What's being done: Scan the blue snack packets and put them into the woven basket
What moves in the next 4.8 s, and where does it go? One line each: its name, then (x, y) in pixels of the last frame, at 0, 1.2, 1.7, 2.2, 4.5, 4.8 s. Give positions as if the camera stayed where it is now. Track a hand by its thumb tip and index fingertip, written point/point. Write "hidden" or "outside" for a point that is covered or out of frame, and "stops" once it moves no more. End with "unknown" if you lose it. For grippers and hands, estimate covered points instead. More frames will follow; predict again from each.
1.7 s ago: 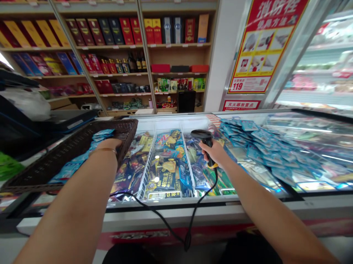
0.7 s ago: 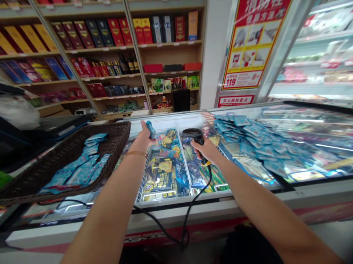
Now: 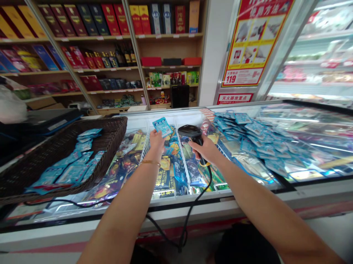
black barcode scanner: (195, 137) (203, 134) (285, 120) (289, 123) (200, 136) (199, 136)
blue snack packet: hidden hidden hidden hidden (104, 114) (157, 118)
right hand: (188, 143)/(192, 143) (194, 136)/(199, 137) (268, 118)/(277, 123) (272, 123)/(281, 126) (189, 138)/(196, 140) (189, 138)/(196, 140)

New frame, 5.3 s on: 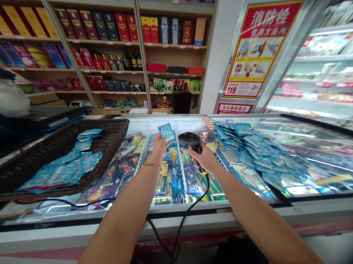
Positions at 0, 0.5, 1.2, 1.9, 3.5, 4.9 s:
black barcode scanner: (195, 144) (194, 145) (240, 138) (301, 138) (200, 144) (200, 147)
blue snack packet: (167, 133) (168, 132) (196, 131) hidden hidden hidden
left hand: (169, 134)/(166, 133) (170, 132)/(168, 133) (193, 133)/(190, 131) (250, 126)/(249, 121) (105, 134)/(90, 138) (172, 134)/(168, 131)
right hand: (187, 150)/(191, 150) (186, 151)/(191, 152) (229, 140)/(235, 143) (285, 136)/(293, 142) (191, 147)/(196, 148) (192, 153)/(196, 153)

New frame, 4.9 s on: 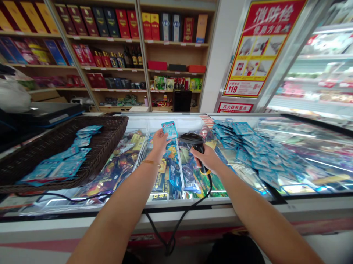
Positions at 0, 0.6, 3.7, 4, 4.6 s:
black barcode scanner: (197, 144) (224, 133) (193, 144) (196, 140) (193, 142)
blue snack packet: (169, 131) (188, 128) hidden hidden hidden
blue snack packet: hidden hidden (119, 101) (164, 121) (169, 128)
left hand: (170, 132)/(166, 129) (187, 134)/(183, 128) (122, 102)/(122, 105) (166, 122)/(164, 123) (168, 131)/(167, 130)
right hand: (189, 150)/(193, 151) (214, 134)/(219, 138) (184, 148)/(190, 148) (187, 144)/(191, 145) (186, 148)/(190, 148)

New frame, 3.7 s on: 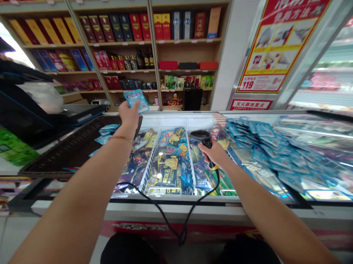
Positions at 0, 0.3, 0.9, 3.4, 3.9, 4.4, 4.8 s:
black barcode scanner: (206, 142) (209, 137) (206, 140) (203, 133) (208, 140) (207, 139) (205, 139)
blue snack packet: (136, 100) (177, 119) (181, 126) hidden hidden hidden hidden
blue snack packet: hidden hidden hidden hidden hidden (122, 126) (145, 111)
left hand: (138, 102)/(138, 105) (178, 120)/(176, 121) (180, 128)/(179, 128) (127, 122)/(124, 122) unknown
right hand: (197, 146)/(202, 146) (200, 142)/(204, 142) (198, 145)/(202, 146) (196, 136)/(201, 138) (199, 140)/(206, 143) (198, 142)/(203, 144) (197, 143)/(202, 144)

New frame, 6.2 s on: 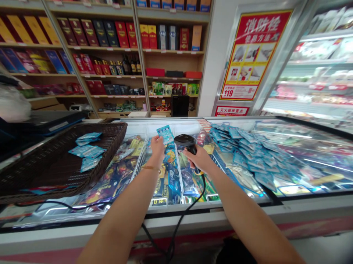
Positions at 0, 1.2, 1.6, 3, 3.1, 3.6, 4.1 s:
black barcode scanner: (189, 145) (263, 136) (206, 138) (186, 145) (187, 145) (185, 147) (182, 148)
right hand: (183, 151)/(187, 151) (251, 134)/(258, 140) (196, 138)/(203, 142) (179, 147)/(185, 149) (179, 147)/(185, 149) (177, 150)/(182, 151) (174, 154)/(181, 155)

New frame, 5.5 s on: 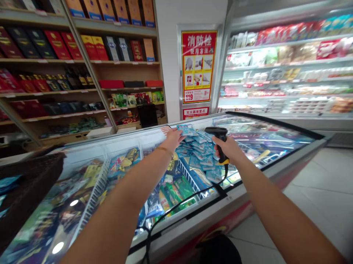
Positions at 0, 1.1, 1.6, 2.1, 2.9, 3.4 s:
black barcode scanner: (219, 137) (139, 158) (140, 168) (139, 169) (132, 169) (132, 171)
blue snack packet: hidden hidden hidden (58, 153) (110, 161) (110, 161)
left hand: (184, 131)/(179, 127) (50, 171)/(47, 166) unknown
right hand: (210, 137)/(216, 142) (130, 160)/(138, 163) (132, 172)/(139, 172) (128, 176)/(137, 174) (125, 178)/(133, 176) (125, 180)/(133, 178)

